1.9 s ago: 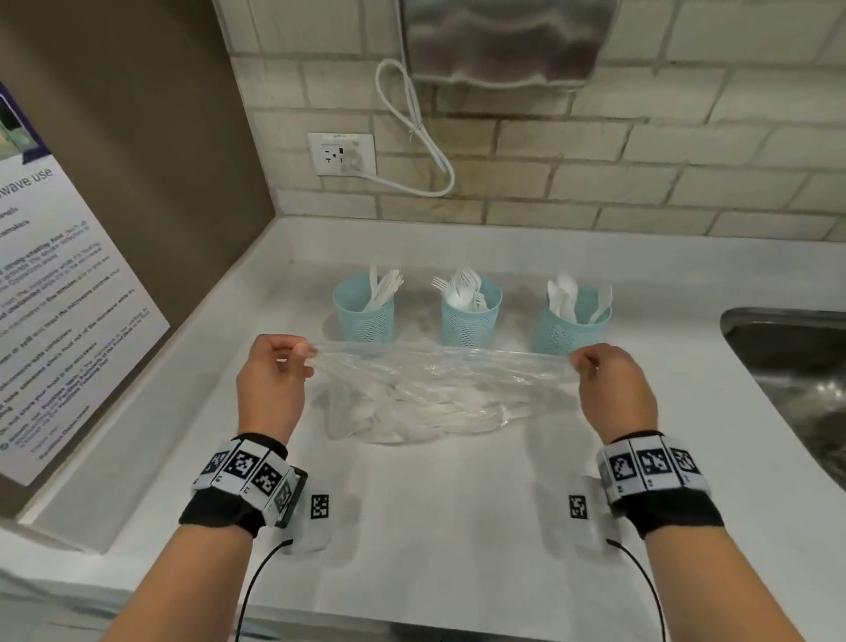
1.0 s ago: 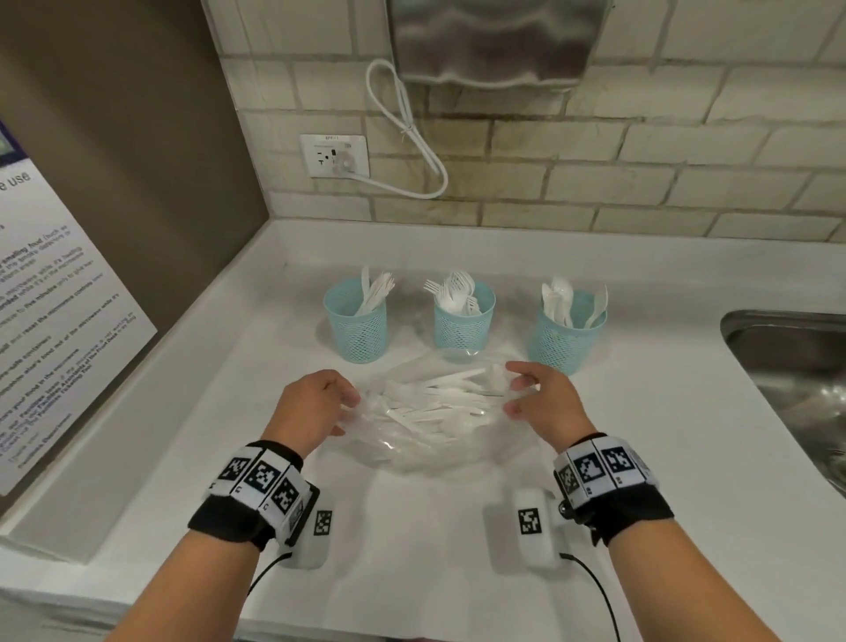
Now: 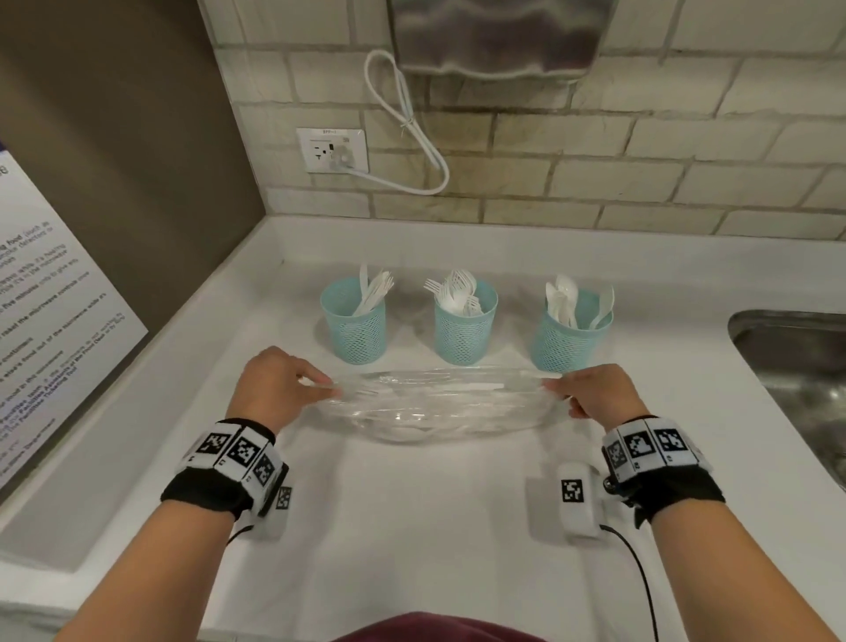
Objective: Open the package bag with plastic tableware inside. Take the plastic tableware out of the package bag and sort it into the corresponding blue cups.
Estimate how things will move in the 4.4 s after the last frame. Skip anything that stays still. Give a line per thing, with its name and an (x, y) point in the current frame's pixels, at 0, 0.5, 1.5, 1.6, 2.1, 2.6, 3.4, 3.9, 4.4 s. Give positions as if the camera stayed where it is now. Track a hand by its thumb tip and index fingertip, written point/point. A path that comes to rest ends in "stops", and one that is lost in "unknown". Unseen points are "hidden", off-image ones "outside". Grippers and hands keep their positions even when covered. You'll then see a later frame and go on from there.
clear plastic bag: (440, 404) (431, 407) (418, 416) (419, 416) (416, 417) (411, 402) (399, 411) stops
bunch of white plastic cutlery: hidden hidden (409, 388) (408, 388) (409, 373) (452, 372) (430, 299) (410, 295) (351, 361)
left hand: (340, 392)/(329, 386) (361, 397)/(364, 367) (365, 430)/(371, 353) (365, 431)/(368, 354) (365, 423)/(366, 347) (350, 419)/(349, 349) (457, 382)/(450, 337) (427, 347)/(424, 318) (394, 375)/(386, 348)
right hand: (545, 385)/(556, 392) (512, 393)/(491, 368) (416, 411)/(434, 382) (416, 420)/(429, 383) (426, 419)/(448, 393) (465, 399)/(468, 366) (401, 328)/(407, 313) (380, 312)/(395, 282) (340, 323)/(323, 321)

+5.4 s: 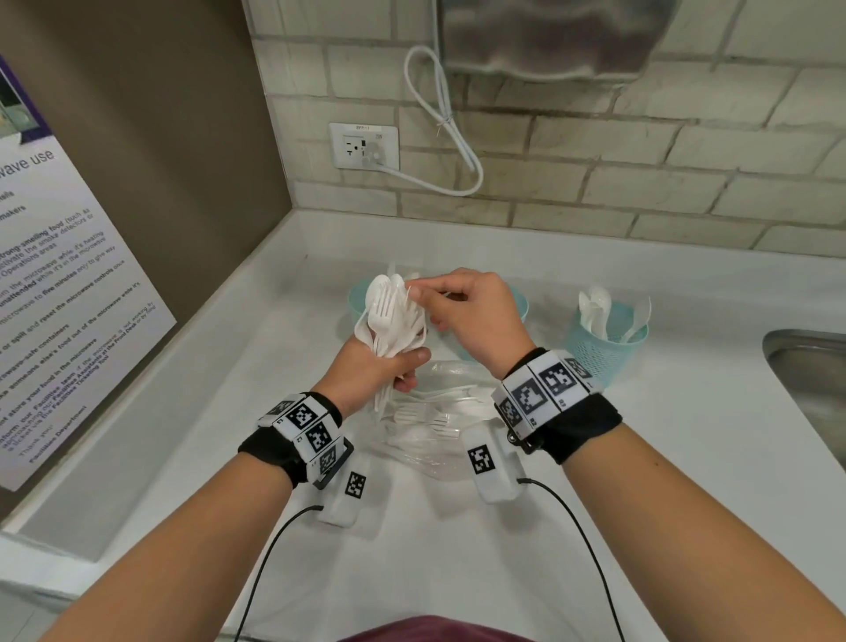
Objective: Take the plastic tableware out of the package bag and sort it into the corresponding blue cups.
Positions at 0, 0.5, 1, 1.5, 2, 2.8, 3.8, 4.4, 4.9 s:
bunch of white plastic cutlery: (390, 324) (393, 324) (394, 321) (355, 314) (359, 306) (352, 313) (373, 300) (407, 292) (437, 290)
white plastic knife: hidden (418, 294) (425, 289) (458, 184) hidden hidden hidden hidden hidden
pair of white plastic forks: hidden hidden hidden hidden hidden hidden (447, 231) (553, 186) (549, 245)
left hand: (426, 350)/(415, 338) (427, 357)/(414, 338) (429, 350)/(419, 331) (390, 329)/(380, 324) (395, 323)/(383, 306) (387, 329)/(375, 314) (410, 315)/(410, 309) (434, 301)/(428, 297) (465, 303)/(450, 286)
right hand: (412, 286)/(407, 278) (417, 291)/(422, 291) (422, 300)/(421, 302) (487, 149)/(481, 160) (395, 255)/(376, 242) (468, 128)/(458, 125) (421, 236)/(425, 235) (542, 163)/(542, 152) (532, 236)/(518, 244)

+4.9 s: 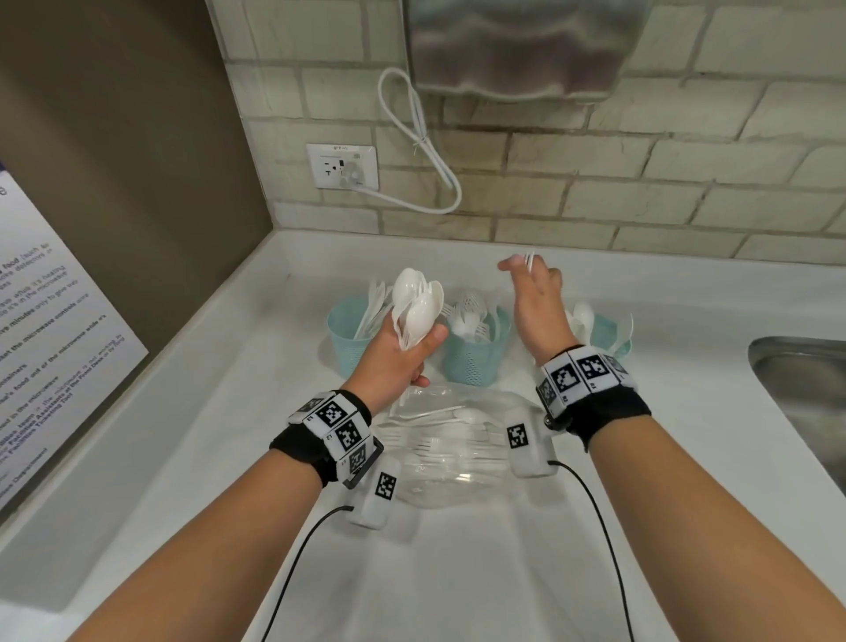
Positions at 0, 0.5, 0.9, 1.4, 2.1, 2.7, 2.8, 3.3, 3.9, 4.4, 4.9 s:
bunch of white plastic cutlery: (415, 312) (431, 316) (432, 315) (440, 318) (434, 313) (413, 300) (411, 301) (418, 299) (426, 303) (552, 297) (660, 276)
small bunch of white plastic forks: hidden hidden hidden hidden (481, 316) (502, 285) (518, 264) hidden hidden hidden hidden
white plastic fork: hidden hidden hidden hidden hidden hidden hidden (423, 311) (507, 275) hidden hidden
left hand: (443, 326)/(429, 308) (454, 337)/(429, 299) (460, 337)/(434, 295) (471, 347)/(461, 311) (463, 337)/(454, 312) (437, 311)/(428, 295) (432, 316)/(420, 295) (436, 317)/(424, 297) (431, 306)/(445, 317) (551, 339)/(557, 299) (591, 366)/(578, 346)
right hand: (509, 256)/(496, 264) (482, 279)/(492, 263) (451, 288)/(452, 292) (481, 290)/(479, 293) (464, 314)/(468, 291) (493, 269)/(513, 240) (510, 244)/(531, 214) (454, 261)/(463, 295) (514, 251)/(509, 258) (510, 296)/(527, 298) (628, 261)/(644, 290)

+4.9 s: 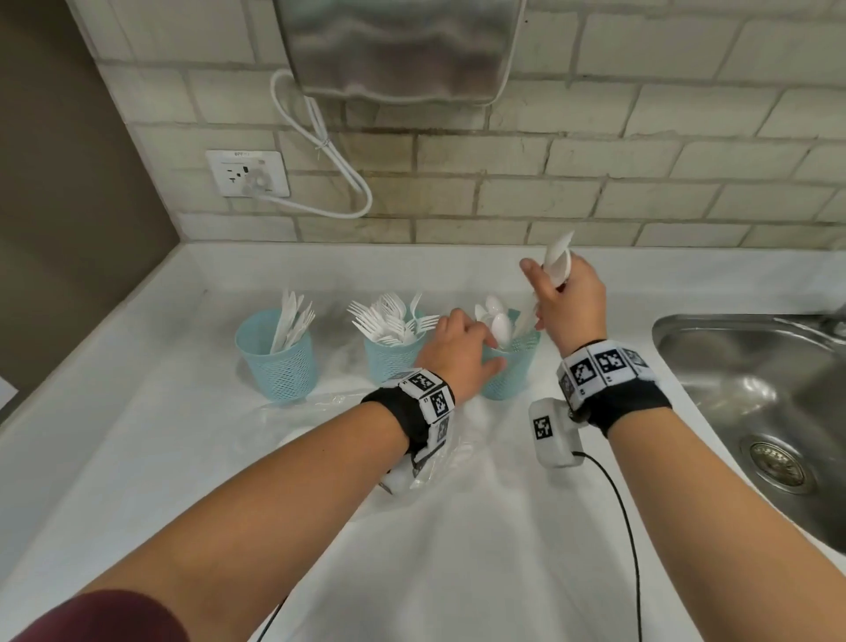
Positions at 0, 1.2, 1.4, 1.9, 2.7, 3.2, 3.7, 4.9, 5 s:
clear plastic bag: (337, 421) (328, 470) (320, 474) (312, 478) (315, 472) (250, 515) stops
bunch of white plastic cutlery: (554, 269) (502, 330) (502, 330) (502, 330) (502, 330) (502, 330) hidden hidden hidden
bunch of white plastic spoons and forks: hidden (335, 454) (335, 457) (332, 447) (378, 358) (345, 331) (291, 344) (265, 351) (266, 351)
left hand: (503, 359)/(492, 341) (263, 496)/(274, 415) (262, 499)/(278, 407) (264, 483)/(270, 398) (281, 451)/(270, 384) (358, 397)/(340, 346) (309, 392)/(290, 343) (312, 377)/(294, 340) (315, 375)/(304, 342)
right hand: (523, 256)/(540, 283) (394, 490)/(389, 414) (360, 489)/(350, 419) (346, 476)/(343, 421) (377, 395)/(385, 380) (311, 361)/(301, 350) (251, 311)/(279, 252) (294, 340)/(283, 316) (290, 343)/(289, 322)

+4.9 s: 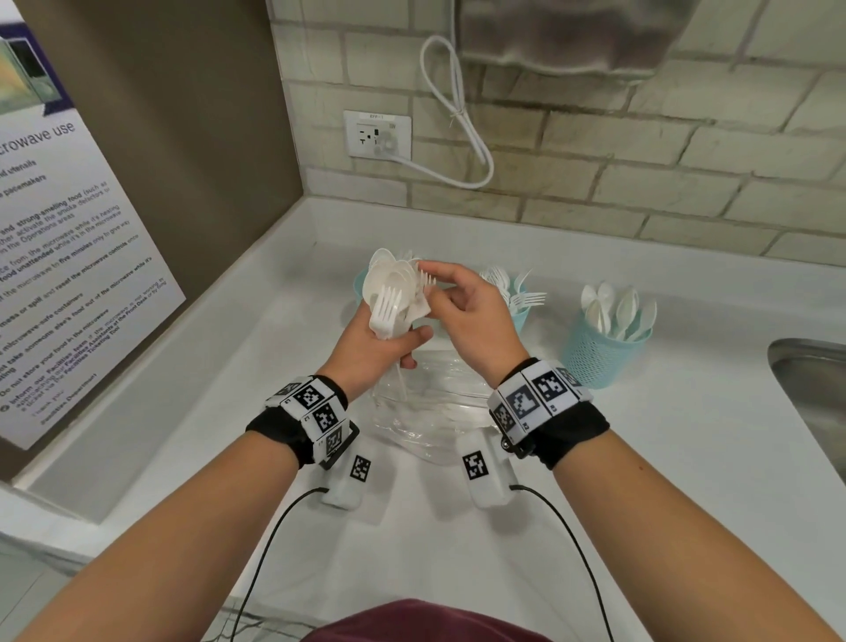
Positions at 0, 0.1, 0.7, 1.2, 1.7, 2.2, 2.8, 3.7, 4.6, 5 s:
bunch of white plastic spoons and forks: (393, 297) (393, 296) (400, 296) (417, 287) (427, 285) (439, 283) (448, 273) (461, 271) (599, 272) (685, 279)
few white plastic forks: hidden (425, 286) (477, 259) (542, 214) (534, 274) (541, 228) hidden hidden hidden hidden
left hand: (433, 326)/(415, 292) (435, 325)/(425, 294) (427, 307)/(428, 317) (446, 296)/(450, 305) (450, 298)/(446, 315) (464, 301)/(458, 297) (470, 297)/(448, 271) (484, 286)/(471, 268) (611, 331)/(603, 301) (616, 345)/(610, 332)
right hand: (425, 289)/(418, 265) (420, 291)/(420, 272) (446, 257)/(455, 236) (516, 205)/(517, 207) (515, 270)/(526, 269) (547, 222)/(537, 201) (457, 266)/(475, 267) (559, 206)/(575, 171) (574, 270)/(595, 276) (663, 267)/(668, 280)

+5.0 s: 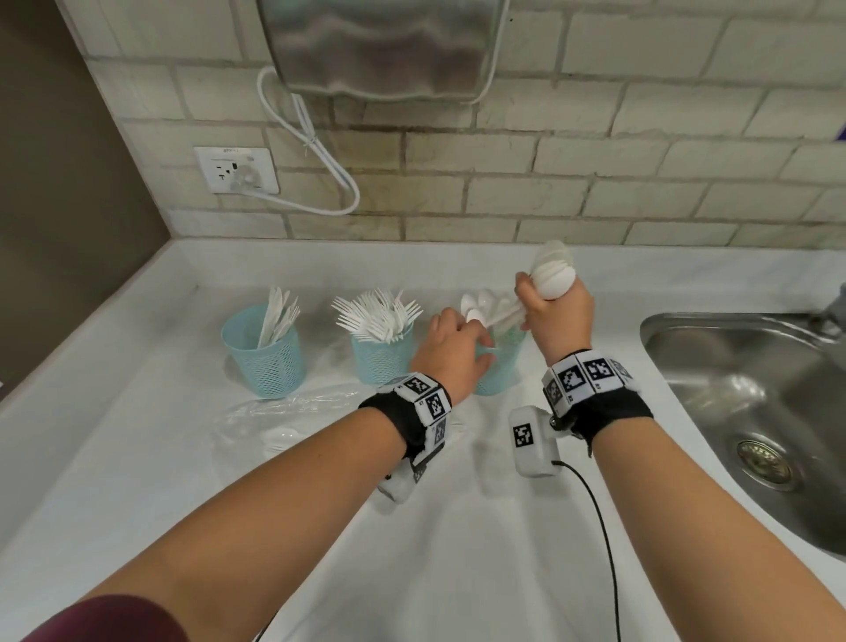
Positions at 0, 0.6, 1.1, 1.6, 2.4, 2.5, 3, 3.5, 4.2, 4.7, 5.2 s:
clear plastic bag: (304, 424) (304, 424) (333, 450) (318, 457) (319, 446) (321, 446) (318, 450) (319, 466) stops
bunch of white plastic spoons and forks: (545, 281) (481, 319) (487, 324) stops
bunch of white plastic knives and spoons: hidden hidden (329, 455) (329, 455) (340, 452) (342, 454) (324, 338) (318, 339) (305, 388) (301, 368) (300, 362)
left hand: (492, 353)/(487, 341) (465, 370)/(466, 350) (282, 466)/(279, 415) (276, 488)/(261, 403) (268, 464)/(250, 383) (268, 461)/(250, 382) (292, 429)/(267, 373) (330, 399)/(328, 357) (336, 416)/(332, 396) (329, 392)/(323, 364) (331, 385)/(319, 350)
right hand: (517, 274)/(525, 286) (484, 307)/(495, 294) (388, 462)/(386, 416) (362, 491)/(347, 428) (366, 470)/(369, 435) (370, 465)/(379, 439) (314, 374)/(313, 363) (286, 373)/(292, 336) (317, 340)/(301, 321) (289, 341)/(280, 324) (308, 315)/(308, 321)

